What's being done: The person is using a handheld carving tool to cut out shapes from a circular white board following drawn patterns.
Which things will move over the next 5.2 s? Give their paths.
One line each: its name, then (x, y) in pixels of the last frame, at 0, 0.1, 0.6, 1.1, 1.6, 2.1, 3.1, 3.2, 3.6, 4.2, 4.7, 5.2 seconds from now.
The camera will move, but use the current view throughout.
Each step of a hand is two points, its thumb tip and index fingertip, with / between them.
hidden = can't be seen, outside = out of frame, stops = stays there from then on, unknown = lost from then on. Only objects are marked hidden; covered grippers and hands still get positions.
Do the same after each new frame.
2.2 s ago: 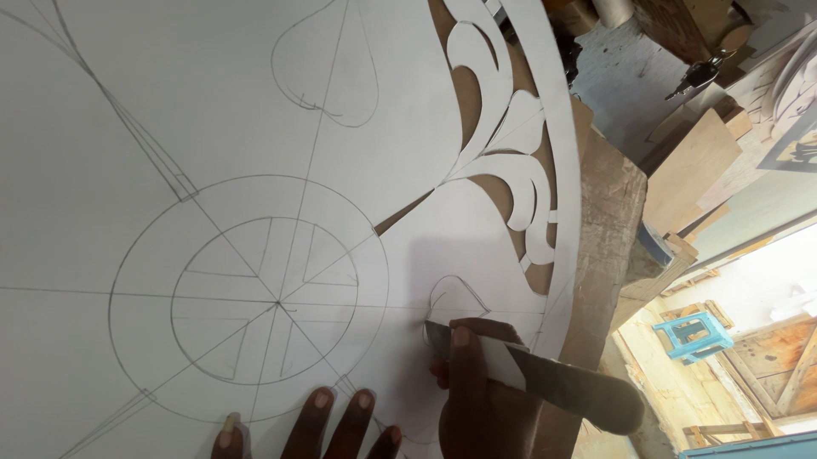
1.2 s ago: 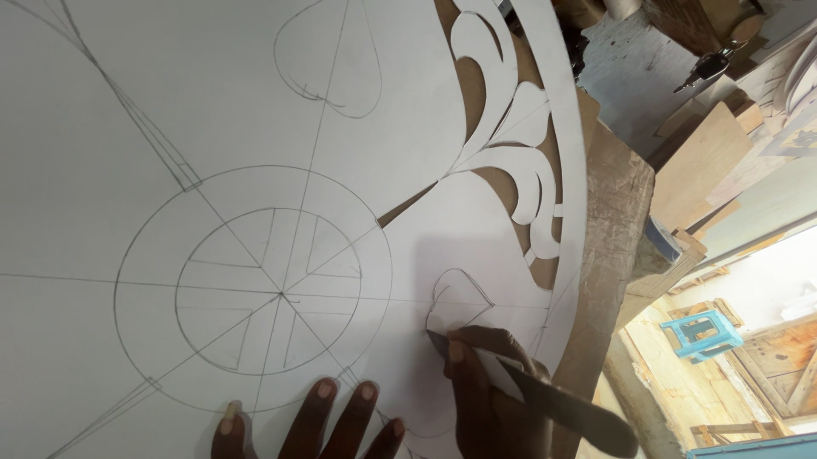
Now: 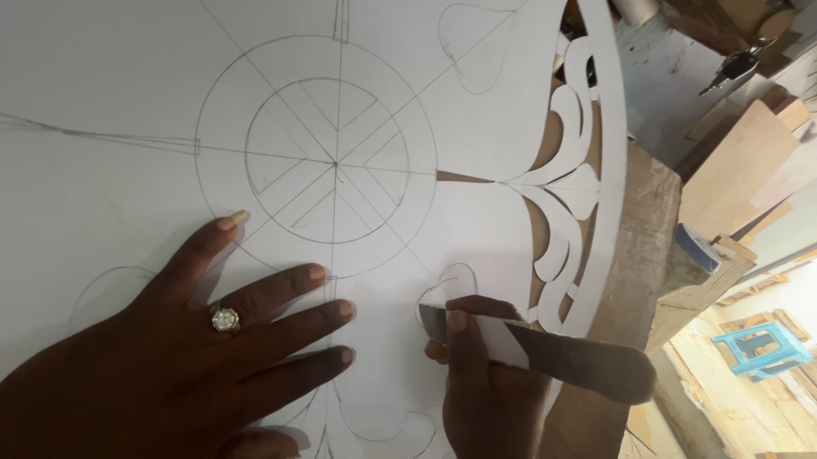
flat metal carving knife: (536, 349) (538, 348) (537, 351) (536, 352) (523, 371) outside (503, 354) (505, 349) (506, 345) (512, 355) (515, 363) (518, 382)
circular white board with drawn patterns: (334, 163) (331, 164) (331, 164) (331, 164) (331, 164) (388, 188) (444, 165) stops
left hand: outside/(334, 354) outside/(334, 354) outside/(334, 355) outside/(336, 354) outside/(332, 337) outside/(383, 317) (326, 334)/(318, 215) (327, 336)/(317, 216) (331, 341)/(318, 216) stops
right hand: (459, 313)/(452, 310) (459, 311)/(451, 310) (458, 313)/(447, 314) (454, 318)/(444, 321) (443, 337)/(443, 329) (361, 450)/(378, 407) (439, 315)/(430, 314) (437, 311)/(425, 315) (435, 314)/(424, 319) (435, 329)/(427, 329) (435, 344)/(431, 338) (444, 360)/(439, 354)

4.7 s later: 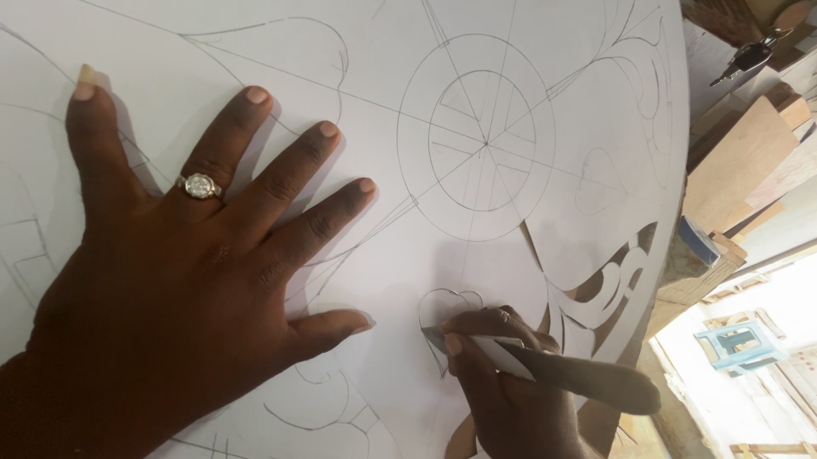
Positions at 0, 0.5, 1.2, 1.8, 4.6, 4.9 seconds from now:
flat metal carving knife: (539, 366) (539, 386) (539, 399) (541, 411) (550, 400) (588, 371)
left hand: (358, 334)/(351, 193) (354, 331)/(348, 190) (353, 328)/(347, 189) (350, 325)/(347, 183) (354, 434)/(357, 349) (394, 407)/(402, 303)
right hand: (453, 339)/(449, 332) (460, 356)/(455, 350) (464, 372)/(459, 367) (463, 380)/(462, 377) (501, 344)/(498, 335) (525, 322)/(515, 314)

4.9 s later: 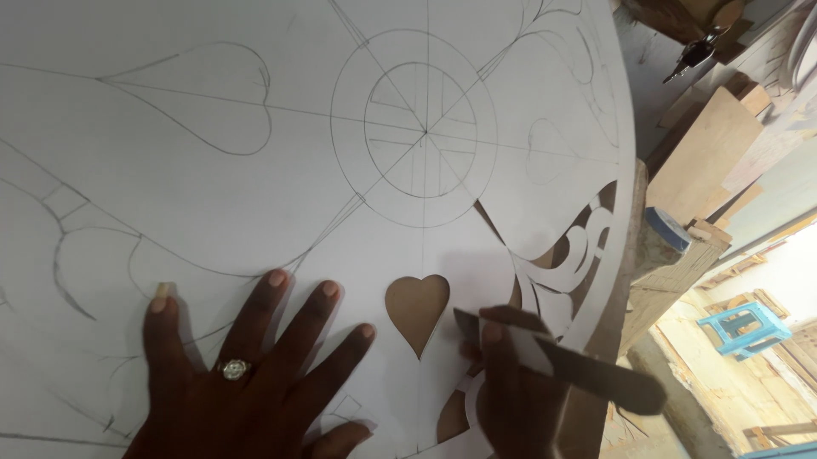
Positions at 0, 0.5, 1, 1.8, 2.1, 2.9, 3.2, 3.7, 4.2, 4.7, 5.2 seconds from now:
flat metal carving knife: (558, 358) (561, 321) (562, 331) (551, 345) (551, 348) (543, 360) (541, 366) (534, 379) (528, 385) (527, 396) (524, 394)
left hand: (364, 432)/(353, 333) (365, 420)/(353, 329) (355, 433)/(336, 337) (359, 428)/(342, 340) (357, 425)/(343, 333) (357, 421)/(347, 322) (353, 421)/(343, 324) (362, 415)/(349, 321) (358, 416)/(345, 321) (348, 424)/(335, 323) (358, 419)/(347, 326)
right hand: (491, 324)/(483, 318) (485, 297)/(480, 297) (483, 304)/(481, 311) (482, 312)/(471, 319) (482, 312)/(472, 321) (473, 322)/(465, 332) (473, 327)/(463, 337) (464, 333)/(458, 345) (459, 341)/(452, 357) (456, 359)/(453, 370) (456, 369)/(454, 372)

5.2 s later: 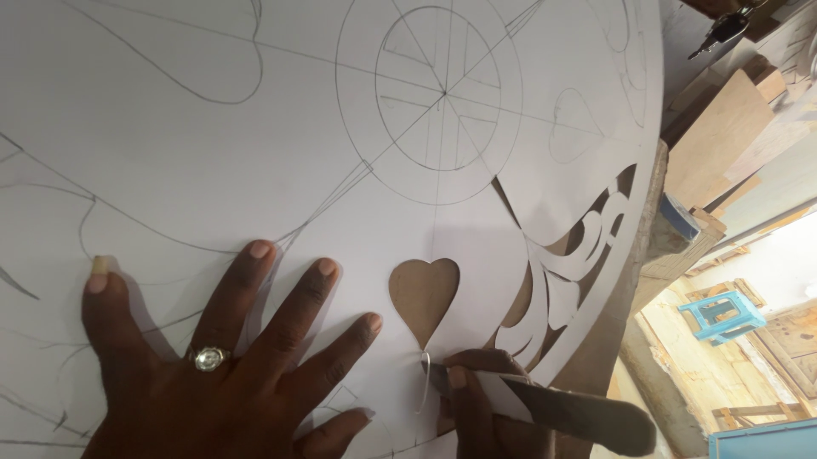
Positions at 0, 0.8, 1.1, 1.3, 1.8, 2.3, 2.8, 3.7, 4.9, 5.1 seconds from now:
flat metal carving knife: (539, 404) (503, 292) (502, 292) (507, 295) (512, 305) (509, 309) (506, 323) (513, 343) (525, 361) (522, 360)
left hand: (361, 435)/(353, 325) (330, 402)/(332, 304) (331, 406)/(336, 301) (334, 406)/(338, 302) (333, 398)/(336, 294) (336, 394)/(336, 294) (336, 399)/(333, 300) (338, 395)/(337, 296) (334, 393)/(340, 296) (332, 391)/(337, 293)
right hand: (465, 371)/(461, 373) (428, 267)/(415, 269) (422, 265)/(410, 267) (424, 265)/(412, 264) (418, 268)/(406, 263) (416, 281)/(407, 271) (415, 294)/(406, 285) (424, 316)/(419, 310) (437, 343)/(435, 343) (441, 348)/(434, 341)

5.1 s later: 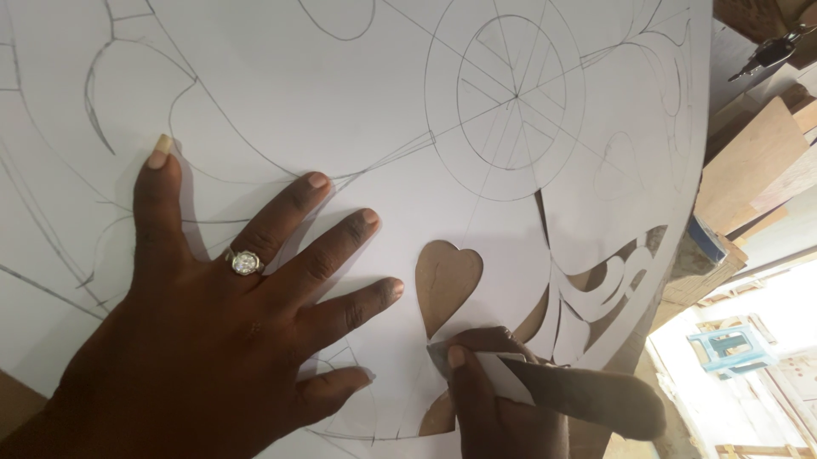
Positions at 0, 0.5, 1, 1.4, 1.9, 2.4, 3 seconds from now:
flat metal carving knife: (544, 385) (540, 414) (510, 435) (480, 449) outside outside outside
left hand: (359, 383)/(379, 286) (362, 390)/(379, 285) (370, 399)/(387, 290) (360, 386)/(385, 290) (333, 388)/(373, 286) (349, 417)/(383, 324) (336, 429)/(357, 345)
right hand: (461, 357)/(454, 349) (490, 366)/(490, 351) outside/(473, 411) (481, 433)/(476, 387) (425, 444)/(437, 405) (396, 442)/(410, 408) (403, 448)/(412, 421)

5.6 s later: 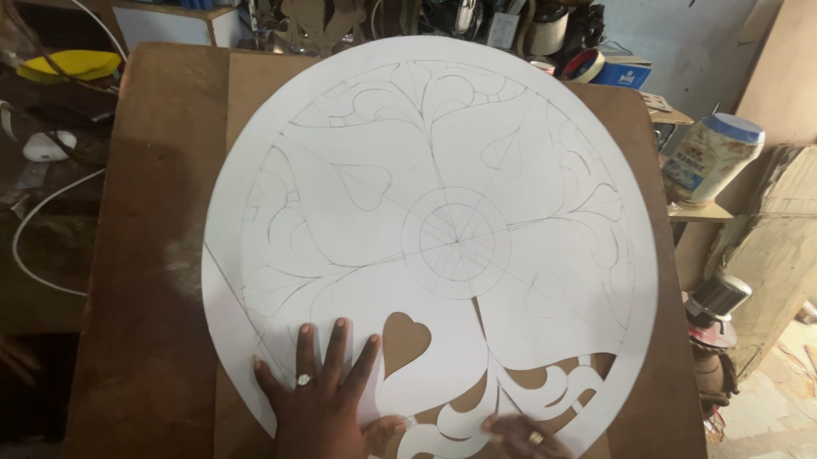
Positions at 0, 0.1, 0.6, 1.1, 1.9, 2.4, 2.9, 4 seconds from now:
flat metal carving knife: (517, 441) (549, 432) (545, 437) (504, 442) hidden hidden hidden (582, 256)
circular white board with drawn patterns: (456, 241) (456, 240) (464, 236) (465, 235) (466, 235) (466, 235) (466, 235) (428, 245)
left hand: (402, 423)/(376, 335) (401, 422)/(375, 332) (356, 379)/(347, 303) (330, 340)/(329, 290) (396, 359)/(378, 298) (398, 359)/(380, 299) (399, 359)/(379, 300) (479, 403)/(467, 350)
right hand: (513, 449)/(504, 423) (532, 430)/(524, 403) (538, 424)/(533, 391) (500, 436)/(494, 412) (502, 433)/(494, 410) (501, 431)/(494, 409) (503, 435)/(496, 408) (549, 247)/(535, 245)

